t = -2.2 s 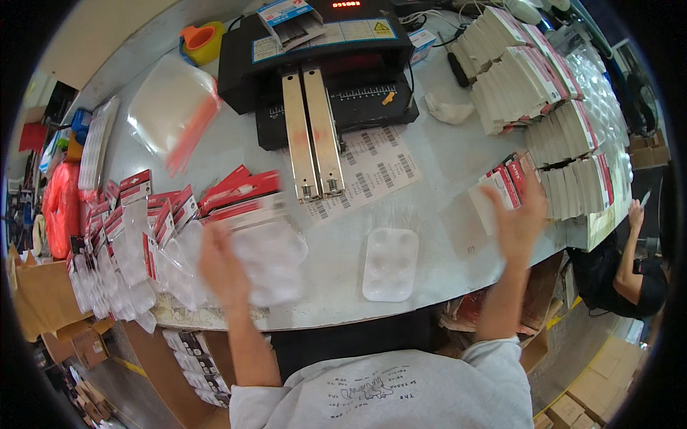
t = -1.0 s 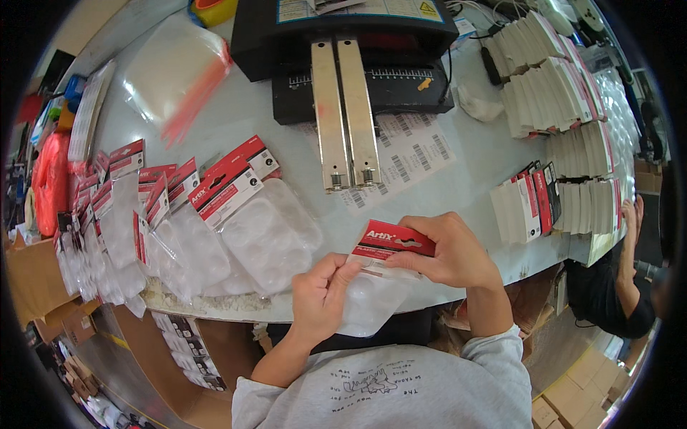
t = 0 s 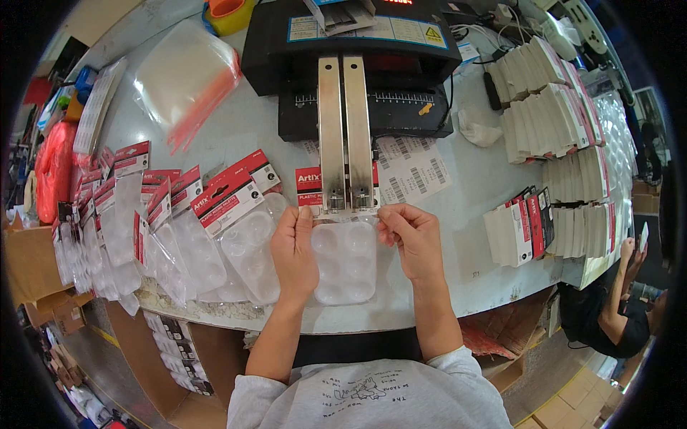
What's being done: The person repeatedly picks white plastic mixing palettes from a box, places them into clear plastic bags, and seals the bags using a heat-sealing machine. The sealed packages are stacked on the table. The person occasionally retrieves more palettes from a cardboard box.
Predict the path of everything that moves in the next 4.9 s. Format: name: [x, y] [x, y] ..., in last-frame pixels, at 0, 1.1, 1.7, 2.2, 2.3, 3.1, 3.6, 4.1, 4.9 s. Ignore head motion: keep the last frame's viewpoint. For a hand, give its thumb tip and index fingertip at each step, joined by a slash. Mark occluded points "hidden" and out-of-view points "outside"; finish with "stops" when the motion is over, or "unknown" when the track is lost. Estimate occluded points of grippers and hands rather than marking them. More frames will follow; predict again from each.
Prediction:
pile of packaged palettes: [188, 245] [127, 214] hidden hidden hidden hidden hidden hidden [135, 222]
stack of bagged white palettes: hidden hidden [323, 418] [323, 418] [323, 418] [323, 417] [326, 421] [428, 414] [341, 293]
left hand: [303, 208]/[313, 224] [147, 239]/[124, 204] [357, 348]/[389, 322] [336, 392]/[362, 365] [335, 393]/[361, 365] [337, 407]/[367, 376] [341, 408]/[368, 372] outside [277, 321]/[300, 272]
right hand: [387, 211]/[379, 214] [158, 248]/[185, 203] outside [301, 397]/[314, 410] [301, 398]/[313, 409] [307, 406]/[316, 408] [309, 410]/[318, 412] outside/[440, 422] [361, 326]/[400, 233]

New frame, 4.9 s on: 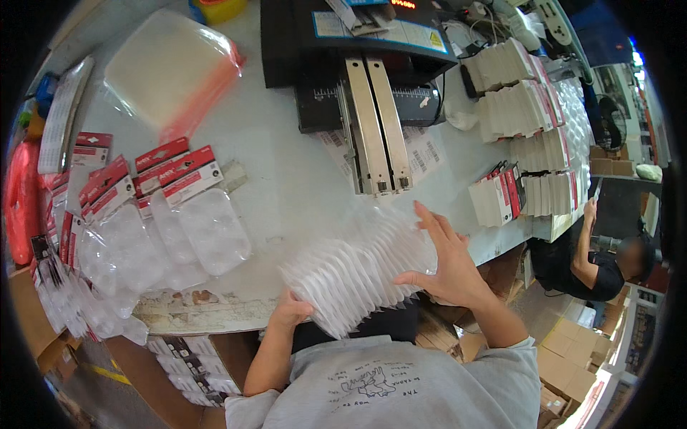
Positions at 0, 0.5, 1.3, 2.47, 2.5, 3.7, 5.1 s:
stack of bagged white palettes: [360, 270] [362, 282] [377, 301] [343, 288] [337, 290] [359, 255] [359, 255]
stack of bagged white palettes: hidden hidden hidden [463, 266] [471, 276] [453, 284] [453, 284]
bagged white palette: hidden hidden hidden hidden hidden [363, 291] [386, 299]
red Artix header card: hidden hidden hidden hidden hidden [516, 183] [413, 242]
left hand: [310, 309]/[315, 259] [335, 320]/[338, 271] [377, 355]/[346, 289] [356, 285]/[306, 244] [353, 286]/[307, 248] [336, 261]/[321, 262] [378, 268]/[380, 265]
right hand: [397, 294]/[417, 209] [394, 290]/[410, 228] [389, 291]/[411, 238] [424, 266]/[445, 215] [428, 267]/[441, 218] [491, 190]/[517, 173] [409, 243]/[418, 231]

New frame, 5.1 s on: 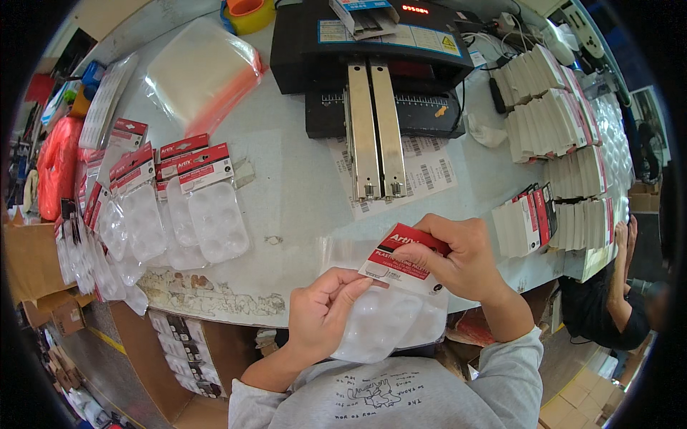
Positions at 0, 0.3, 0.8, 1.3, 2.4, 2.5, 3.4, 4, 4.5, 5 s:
bagged white palette: [376, 320] [381, 325] [369, 316] [366, 265] [251, 255] stops
red Artix header card: [406, 258] [408, 267] [373, 241] [360, 190] [238, 194] stops
bagged white palette: hidden hidden hidden hidden [353, 307] [353, 307] [362, 330] [376, 330] [398, 329] [387, 329]
red Artix header card: hidden hidden hidden hidden hidden hidden [540, 206] [560, 209] [452, 275] [435, 269]
left hand: [363, 281]/[368, 280] [366, 287]/[368, 289] [329, 266]/[337, 270] [327, 211]/[329, 232] [311, 264]/[293, 260] [333, 272]/[315, 271] [345, 292]/[355, 279] [366, 299]/[377, 283] [390, 305]/[402, 294] [376, 296]/[385, 295]
right hand: [397, 258]/[413, 246] [396, 267]/[409, 244] [425, 271]/[419, 280] [405, 211]/[403, 225] [519, 218]/[546, 191] [523, 213]/[552, 195] [516, 214]/[548, 198] [541, 213]/[554, 202] [463, 278]/[465, 246] [412, 272]/[435, 261]

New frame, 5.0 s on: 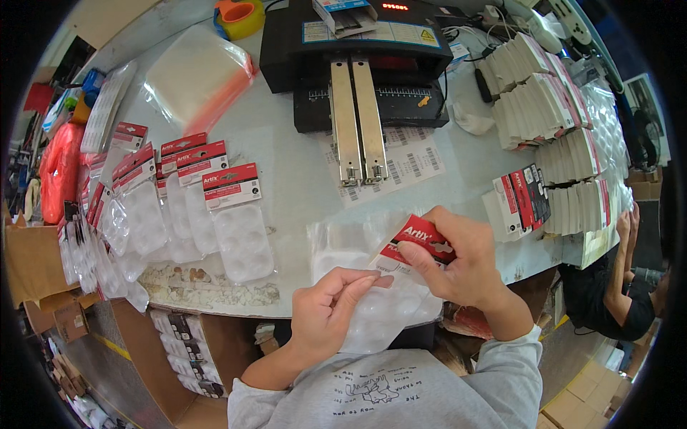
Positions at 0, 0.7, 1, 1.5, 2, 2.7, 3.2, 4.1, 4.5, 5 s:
bagged white palette: [378, 313] [378, 311] [365, 309] [362, 303] [358, 248] [281, 247] [260, 219] stops
red Artix header card: [419, 247] [405, 256] [388, 239] [365, 224] [346, 169] [286, 175] [247, 158] stops
bagged white palette: hidden hidden hidden hidden hidden [346, 296] [346, 296] [346, 315] [364, 304] [376, 311]
red Artix header card: hidden hidden hidden hidden hidden hidden hidden [542, 212] [460, 223] [404, 254]
left hand: [363, 278]/[374, 278] [370, 280]/[374, 277] [341, 264]/[344, 270] [323, 240]/[326, 259] [318, 195]/[321, 218] [255, 197]/[256, 197] [326, 262]/[306, 256] [326, 269]/[337, 258] [363, 267]/[373, 261] [369, 270]/[371, 272]
right hand: [396, 251]/[420, 240] [389, 261]/[419, 249] [414, 239]/[422, 237] [406, 244]/[407, 261] [391, 190]/[387, 202] [455, 137]/[457, 133] [467, 120]/[483, 111] [518, 214]/[544, 184] [430, 241]/[441, 200] [403, 249]/[406, 239]

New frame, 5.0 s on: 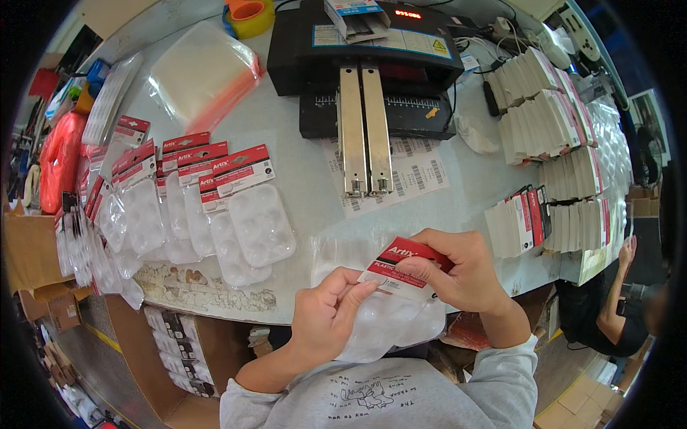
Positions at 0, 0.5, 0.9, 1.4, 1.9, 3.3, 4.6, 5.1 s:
bagged white palette: [374, 324] [364, 308] [363, 270] [298, 257] [278, 217] stops
red Artix header card: [406, 269] [382, 238] [358, 195] [294, 185] [270, 170] stops
bagged white palette: hidden hidden hidden [365, 305] [365, 305] [361, 313] [243, 241] [243, 241]
red Artix header card: hidden hidden hidden hidden [550, 212] [363, 239] [223, 183] [223, 183]
red Artix header card: hidden hidden hidden hidden hidden hidden [494, 253] [407, 257]
left hand: [368, 283]/[371, 284] [323, 261]/[331, 263] [321, 215]/[325, 231] [268, 200]/[262, 205] [381, 267]/[369, 266] [317, 253]/[324, 262] [372, 277]/[372, 282] [362, 279]/[363, 276]
right hand: [404, 264]/[408, 254] [415, 272]/[408, 273] [396, 212]/[395, 225] [486, 178]/[506, 163] [525, 207]/[543, 196] [407, 262]/[404, 269] [467, 253]/[475, 227] [400, 265]/[411, 250]

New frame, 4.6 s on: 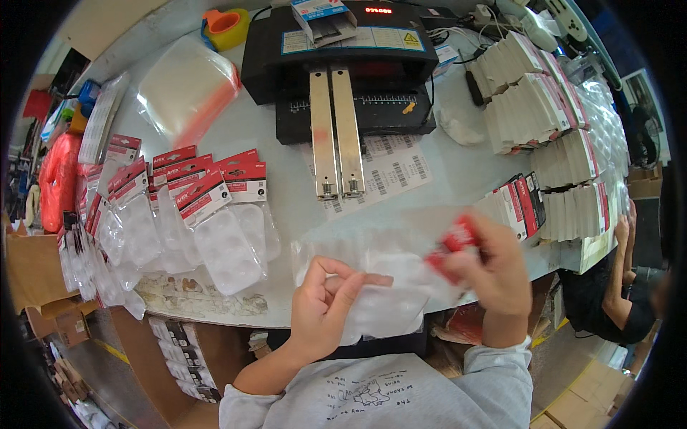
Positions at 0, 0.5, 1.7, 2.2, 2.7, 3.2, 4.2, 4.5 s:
bagged white palette: [370, 309] [365, 313] [341, 255] [181, 274] stops
red Artix header card: [455, 252] [377, 258] [328, 186] [176, 228] stops
bagged white palette: hidden hidden [324, 311] [324, 311] [339, 311] [338, 313] [318, 265] [201, 244]
red Artix header card: hidden hidden hidden [525, 198] [362, 237] [351, 249] [305, 195] [179, 193]
left hand: [352, 278]/[353, 283] [342, 280]/[344, 277] [298, 208]/[304, 223] [298, 269]/[280, 267] [319, 278]/[322, 273] [314, 270]/[322, 280] [275, 205]/[278, 207] [285, 277]/[272, 273]
right hand: [445, 250]/[454, 223] [378, 265]/[390, 249] [377, 196]/[373, 202] [512, 208]/[537, 198] [366, 254]/[371, 228] [373, 247]/[380, 236] [410, 187]/[415, 180] [501, 203]/[532, 183]

